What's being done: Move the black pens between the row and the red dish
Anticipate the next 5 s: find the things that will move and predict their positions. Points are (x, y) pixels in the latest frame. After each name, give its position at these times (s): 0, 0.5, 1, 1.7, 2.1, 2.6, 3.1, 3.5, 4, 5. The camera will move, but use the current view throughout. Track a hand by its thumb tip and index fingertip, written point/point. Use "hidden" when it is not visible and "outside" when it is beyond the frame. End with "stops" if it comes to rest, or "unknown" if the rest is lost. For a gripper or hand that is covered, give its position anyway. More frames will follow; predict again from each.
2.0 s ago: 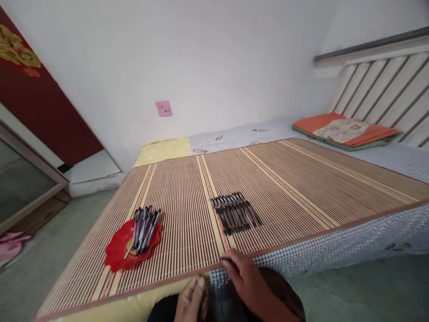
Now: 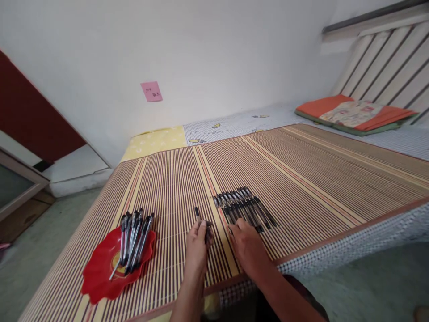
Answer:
black pen barrel: (200, 221) (198, 221) (186, 221) (190, 217) (187, 220) (199, 217) (209, 223) (210, 223) (210, 225) (206, 232)
thin pen refill: (227, 225) (224, 225) (216, 225) (200, 214) (201, 217) (219, 211) (227, 190) (228, 191) (230, 190) (209, 214)
left hand: (209, 220)/(208, 224) (210, 221)/(207, 225) (199, 218)/(196, 225) (203, 218)/(201, 219) (204, 220)/(202, 222) (194, 216)/(202, 213) (211, 220)/(212, 218) (212, 222)/(213, 218) stops
right hand: (232, 231)/(228, 230) (230, 235)/(226, 237) (227, 233)/(219, 227) (205, 199)/(200, 201) (198, 203)/(198, 207) (219, 190)/(219, 192) (237, 175)/(236, 176) (236, 175)/(234, 176) (237, 177)/(233, 175) (210, 207)/(204, 209)

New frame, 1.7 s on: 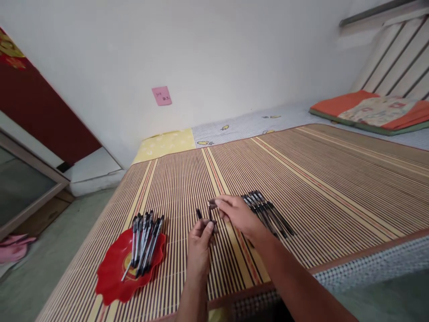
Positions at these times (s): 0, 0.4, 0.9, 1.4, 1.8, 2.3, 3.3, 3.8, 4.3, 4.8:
black pen barrel: (201, 220) (198, 223) (210, 221) (221, 227) (221, 227) (221, 229) (218, 237) stops
thin pen refill: (210, 217) (213, 221) (232, 215) (240, 193) (241, 195) (243, 193) (221, 218) hidden hidden hidden
left hand: (214, 222)/(212, 223) (216, 224)/(213, 225) (206, 220)/(213, 216) (222, 225)/(224, 222) (223, 227)/(225, 222) (223, 228)/(225, 222) (221, 229)/(224, 225) (220, 227)/(219, 227) stops
right hand: (216, 202)/(210, 204) (209, 206)/(209, 210) (232, 193)/(231, 195) (251, 177)/(249, 179) (250, 178)/(248, 179) (251, 180)/(247, 177) (222, 211)/(216, 212) (220, 205)/(217, 207) (221, 205)/(218, 207) (220, 208)/(221, 210)

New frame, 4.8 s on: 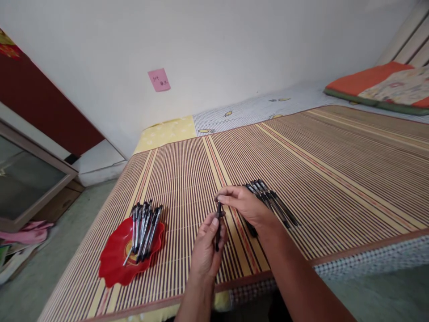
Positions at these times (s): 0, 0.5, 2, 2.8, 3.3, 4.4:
black pen barrel: (218, 227) (217, 227) (207, 218) (212, 219) (215, 214) (110, 239)
black pen cap: hidden hidden (222, 206) (225, 184) (217, 198) (104, 220)
left hand: (218, 220)/(216, 215) (220, 219)/(217, 214) (208, 213)/(207, 213) (218, 217)/(217, 213) (220, 219)/(215, 212) (115, 237)/(113, 236)
right hand: (217, 199)/(218, 200) (216, 199)/(219, 200) (220, 211)/(223, 208) (225, 186)/(220, 184) (217, 201)/(219, 203) (232, 185)/(229, 189)

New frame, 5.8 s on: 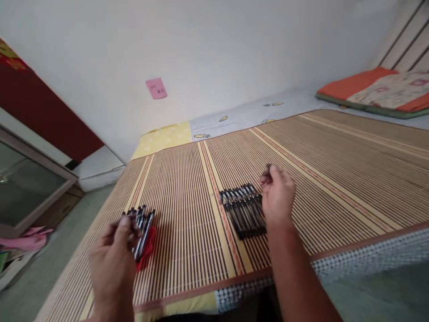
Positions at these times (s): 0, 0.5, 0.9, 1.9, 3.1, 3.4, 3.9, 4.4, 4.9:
black pen barrel: hidden (233, 225) (230, 221) (212, 226) (198, 216) (199, 216) (200, 216) (202, 222) (199, 215)
left hand: (130, 220)/(131, 221) (236, 228)/(236, 215) (233, 222)/(232, 213) (214, 232)/(212, 225) (202, 221)/(199, 229) (203, 222)/(199, 228) (204, 223)/(200, 226) (204, 224)/(204, 224) (204, 223)/(198, 219)
right hand: (270, 164)/(268, 170) (269, 163)/(267, 168) (268, 164)/(266, 170) (230, 194)/(225, 197) (219, 201)/(215, 198) (215, 201)/(209, 200) (213, 207)/(208, 208) (213, 212)/(209, 210) (206, 214)/(209, 211)

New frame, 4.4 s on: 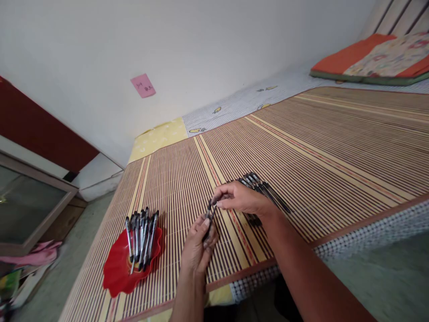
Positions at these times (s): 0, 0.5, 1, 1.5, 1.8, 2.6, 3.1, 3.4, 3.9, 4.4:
black pen barrel: (208, 217) (204, 211) (203, 212) (211, 213) (211, 213) (215, 215) (211, 228) (212, 226) stops
thin pen refill: (212, 213) (211, 213) (212, 213) (226, 180) (226, 182) (221, 192) (213, 204) hidden hidden hidden
right hand: (218, 206)/(214, 205) (211, 209)/(214, 205) (209, 200)/(211, 197) (238, 164)/(240, 164) (235, 166)/(238, 166) (221, 182)/(221, 178) (213, 203)/(209, 201) (213, 197)/(208, 197) (211, 196)/(214, 198) (213, 193)/(214, 198)

